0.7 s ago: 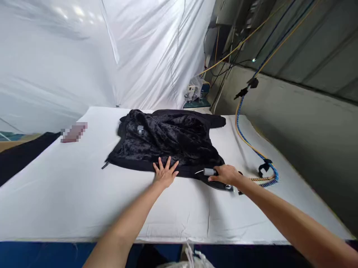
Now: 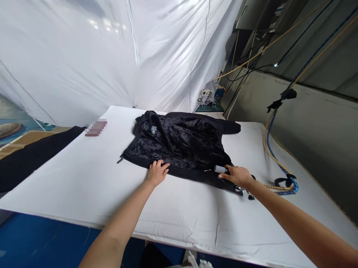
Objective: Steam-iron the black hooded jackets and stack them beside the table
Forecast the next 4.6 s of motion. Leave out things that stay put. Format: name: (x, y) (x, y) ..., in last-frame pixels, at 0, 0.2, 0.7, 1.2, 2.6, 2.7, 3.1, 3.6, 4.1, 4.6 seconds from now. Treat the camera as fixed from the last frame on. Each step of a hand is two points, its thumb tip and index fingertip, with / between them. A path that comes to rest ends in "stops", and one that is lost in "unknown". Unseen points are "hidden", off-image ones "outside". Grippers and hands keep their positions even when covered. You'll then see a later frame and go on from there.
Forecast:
black steam iron with hoses: (227, 179) (216, 182) (184, 173) (150, 163) (125, 154) (128, 155) (135, 160) (139, 161) (137, 161) (210, 181)
left hand: (167, 170)/(169, 165) (167, 170)/(169, 164) (147, 164)/(153, 159) (130, 152)/(134, 147) (100, 141)/(105, 136) (99, 142)/(105, 136) (105, 145)/(111, 141) (120, 155)/(119, 153) (113, 146)/(118, 144) (162, 157)/(167, 160)
right hand: (219, 175)/(226, 172) (209, 178)/(215, 174) (177, 168)/(184, 167) (143, 159)/(153, 157) (118, 148)/(129, 148) (119, 150)/(131, 149) (126, 154)/(138, 154) (132, 155)/(143, 154) (126, 157)/(139, 155) (200, 172)/(208, 172)

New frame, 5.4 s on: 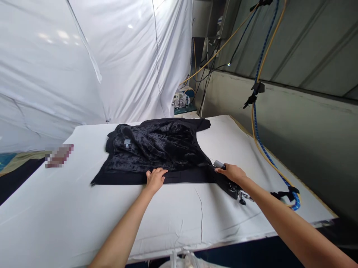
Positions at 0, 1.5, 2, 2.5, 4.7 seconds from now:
black fleece-lined jacket: (158, 151) (154, 151) (148, 154) (155, 148) (153, 158)
black steam iron with hoses: (227, 179) (236, 169) stops
left hand: (163, 177)/(168, 171) (110, 166)/(114, 169) (148, 180)/(137, 170) (124, 156)/(128, 151) (126, 186)/(126, 188)
right hand: (215, 168)/(223, 171) (184, 155)/(190, 155) (161, 145)/(169, 138) (190, 154)/(195, 156) (195, 167)/(199, 165)

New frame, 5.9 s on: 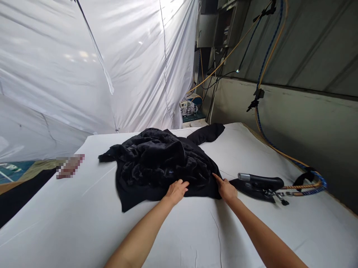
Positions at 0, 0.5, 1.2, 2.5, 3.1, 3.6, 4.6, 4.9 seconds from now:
black steam iron with hoses: (256, 188) (256, 188) (256, 188) (220, 191) (214, 184) (202, 192) (180, 191) (166, 190)
left hand: (187, 187)/(189, 184) (191, 187)/(186, 176) (199, 193)/(198, 183) (164, 196)/(165, 193) (157, 196)/(156, 186) (162, 192)/(156, 176) (126, 192)/(129, 177) (127, 194)/(125, 174)
right hand: (218, 180)/(214, 173) (224, 184)/(215, 175) (228, 178)/(223, 171) (204, 189)/(214, 186) (202, 183)/(210, 179) (190, 192)/(198, 187) (163, 188)/(172, 182) (147, 188)/(158, 181)

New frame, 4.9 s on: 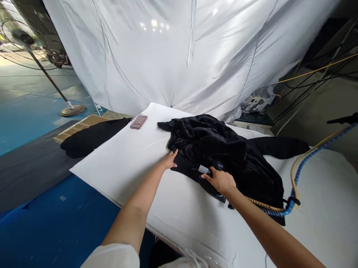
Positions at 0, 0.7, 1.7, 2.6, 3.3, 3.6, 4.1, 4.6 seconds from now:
black steam iron with hoses: (213, 184) (189, 171) (191, 171) (191, 176) (219, 194) (265, 222) (289, 232) (315, 246)
left hand: (175, 167)/(177, 149) (168, 154)/(173, 145) (158, 145)/(165, 141) (168, 156)/(166, 155) (178, 156)/(182, 158) (196, 170)/(200, 174) (221, 179)/(223, 171) (219, 184)/(219, 173)
right hand: (202, 173)/(210, 172) (182, 163)/(190, 162) (184, 159)/(193, 163) (183, 168)/(192, 170) (209, 180)/(218, 183) (249, 198)/(259, 207) (268, 214)/(276, 215) (296, 217)/(306, 229)

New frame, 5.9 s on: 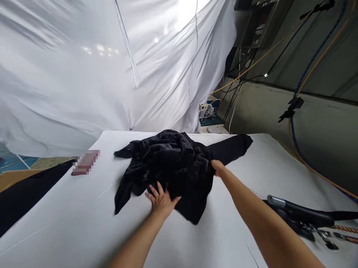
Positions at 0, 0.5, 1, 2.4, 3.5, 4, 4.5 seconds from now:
black fleece-lined jacket: (172, 168) (184, 168) (185, 174) (184, 170) stops
black steam iron with hoses: (295, 217) (295, 217) (295, 217) (295, 217) (289, 231) (255, 248) (228, 224)
left hand: (177, 195)/(165, 183) (173, 186)/(175, 180) (149, 185)/(134, 174) (186, 214)/(197, 211) (235, 232)/(227, 209) (183, 213)/(182, 201) (169, 204)/(167, 194)
right hand: (208, 159)/(207, 160) (219, 193)/(213, 195) unknown

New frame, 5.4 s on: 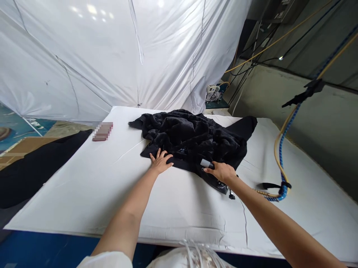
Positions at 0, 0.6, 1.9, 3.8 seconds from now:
black steam iron with hoses: (214, 176) (205, 173) (227, 182) (289, 172)
left hand: (172, 163)/(172, 156) (163, 158)/(167, 153) (170, 161)/(173, 153) (168, 135)/(167, 127)
right hand: (204, 167)/(211, 168) (194, 165)/(202, 166) (215, 171)/(224, 174) (244, 142)/(244, 142)

